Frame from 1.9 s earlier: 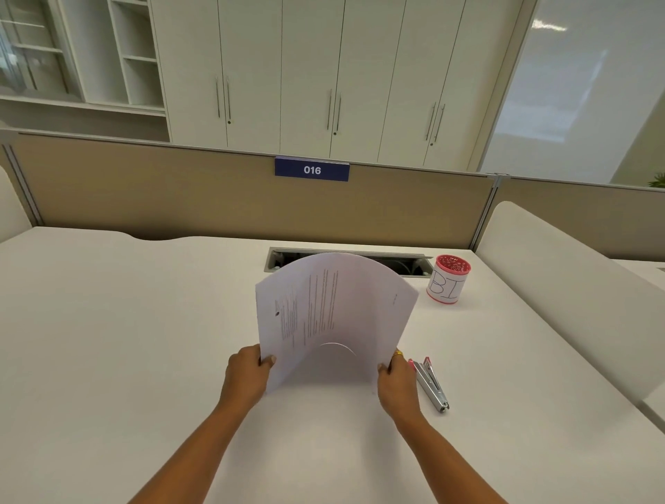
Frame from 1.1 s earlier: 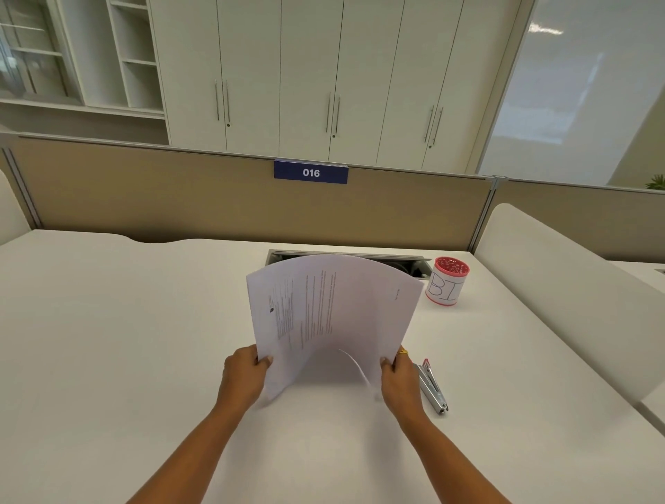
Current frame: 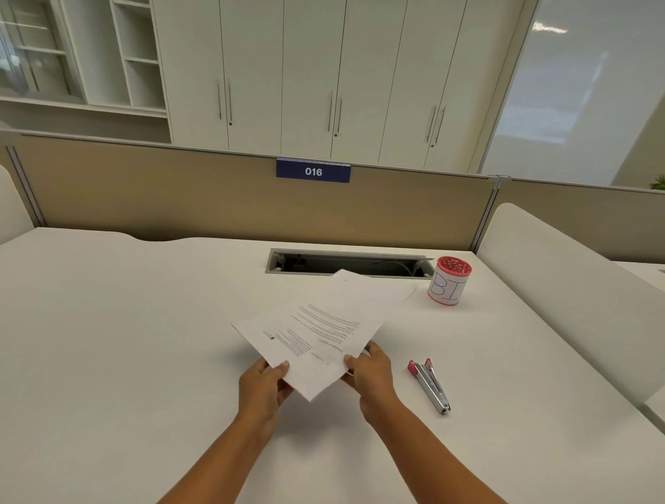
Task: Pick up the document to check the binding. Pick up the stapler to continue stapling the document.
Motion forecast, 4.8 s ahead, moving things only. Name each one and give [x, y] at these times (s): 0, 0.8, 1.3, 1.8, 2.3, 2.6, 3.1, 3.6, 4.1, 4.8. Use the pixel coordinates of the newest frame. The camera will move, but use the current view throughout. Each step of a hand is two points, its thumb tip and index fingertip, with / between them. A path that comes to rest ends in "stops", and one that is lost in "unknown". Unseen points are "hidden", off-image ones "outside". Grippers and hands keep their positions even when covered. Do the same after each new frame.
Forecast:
white printed paper document: [327, 327] [325, 281] [324, 292] [320, 306] [332, 329] [330, 342] [318, 344] [317, 345] stops
silver and pink stapler: [431, 387] [431, 387] [431, 387] [431, 387] [431, 387] [431, 387] [431, 387] [425, 381] [393, 389] [366, 412]
left hand: [287, 367]/[287, 351] [266, 341]/[274, 325] [266, 358]/[277, 345] [268, 350]/[252, 340] [288, 372]/[257, 362] [317, 396]/[314, 386] [313, 406]/[310, 398] stops
right hand: [348, 360]/[350, 339] [371, 336]/[363, 318] [367, 352]/[360, 335] [372, 358]/[364, 343] [366, 379]/[362, 369] [359, 388]/[357, 378] [383, 377]/[381, 372] [435, 389]/[430, 364] [386, 375]/[385, 378] [333, 406]/[335, 400]

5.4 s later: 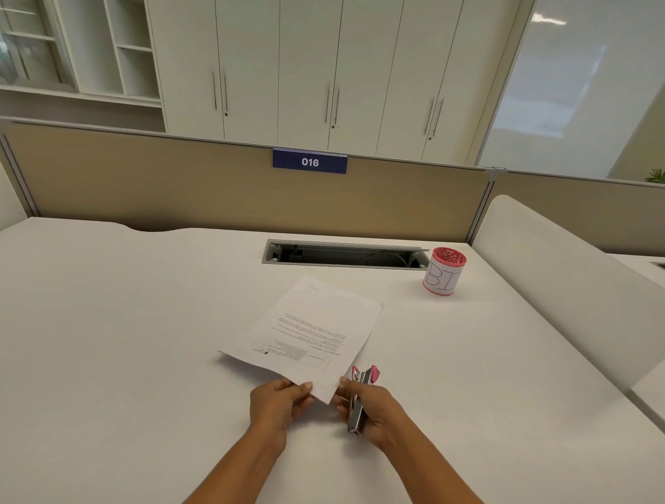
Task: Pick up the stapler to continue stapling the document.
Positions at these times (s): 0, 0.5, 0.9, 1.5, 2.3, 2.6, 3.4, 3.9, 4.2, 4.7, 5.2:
silver and pink stapler: [359, 399] [346, 413] [339, 410] stops
left hand: [312, 390]/[308, 385] [310, 382]/[305, 380] [312, 382]/[310, 377] [314, 383]/[310, 381] [319, 372]/[316, 379] [319, 377]/[319, 380] [319, 374]/[320, 379] [340, 364]/[322, 389] [339, 364]/[329, 386] stops
right hand: [338, 382]/[338, 387] [337, 363]/[326, 391] [325, 365]/[318, 395] [324, 365]/[317, 395] [327, 360]/[320, 387] [327, 360]/[317, 386] stops

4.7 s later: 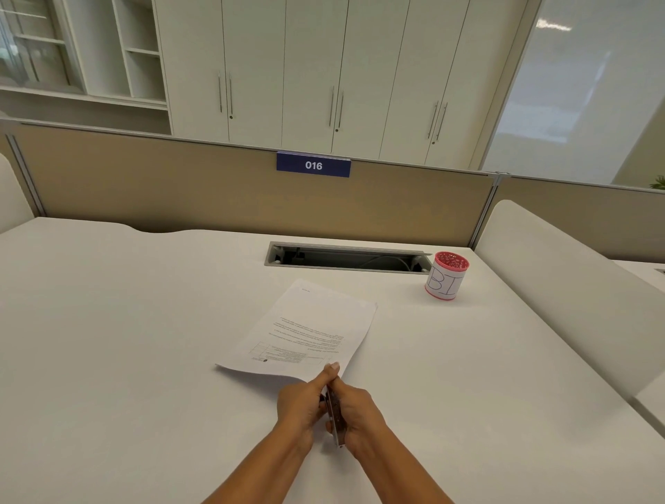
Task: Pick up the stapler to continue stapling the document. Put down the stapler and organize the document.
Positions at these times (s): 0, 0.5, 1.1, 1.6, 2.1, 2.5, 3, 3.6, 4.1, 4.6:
silver and pink stapler: [335, 412] [335, 411] [335, 411] [336, 411] [336, 409] [340, 407] [340, 407] [346, 403] [397, 356] [408, 358]
left hand: [340, 366]/[329, 385] [340, 366]/[329, 386] [339, 366]/[331, 382] [334, 361]/[327, 389] [315, 371]/[321, 373] [312, 378]/[309, 377] [320, 381]/[309, 379] [304, 382]/[306, 381] [312, 385]/[307, 382] [312, 383]/[303, 383]
right hand: [328, 364]/[317, 392] [328, 364]/[316, 394] [328, 367]/[314, 388] [325, 365]/[312, 391] [325, 361]/[313, 386] [337, 359]/[323, 382] [337, 360]/[324, 382] [346, 356]/[332, 382] [390, 352]/[395, 368] [401, 352]/[409, 358]

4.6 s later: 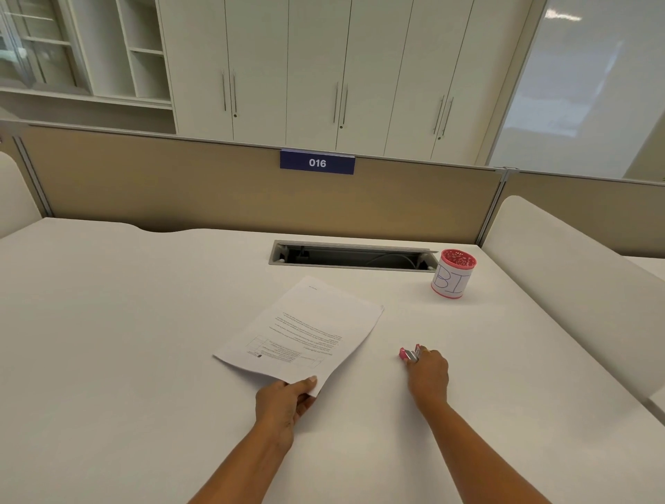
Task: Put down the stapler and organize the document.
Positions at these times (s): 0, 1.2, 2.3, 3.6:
white printed paper document: [306, 330] [302, 325] [298, 324] [331, 369]
silver and pink stapler: [414, 358] [424, 373] stops
left hand: [316, 384]/[307, 383] [311, 343]/[308, 342] [272, 347]/[269, 329] [281, 358]/[278, 325]
right hand: [406, 352]/[415, 358] [358, 333]/[353, 333] [316, 343]/[304, 339] [388, 363]/[376, 360]

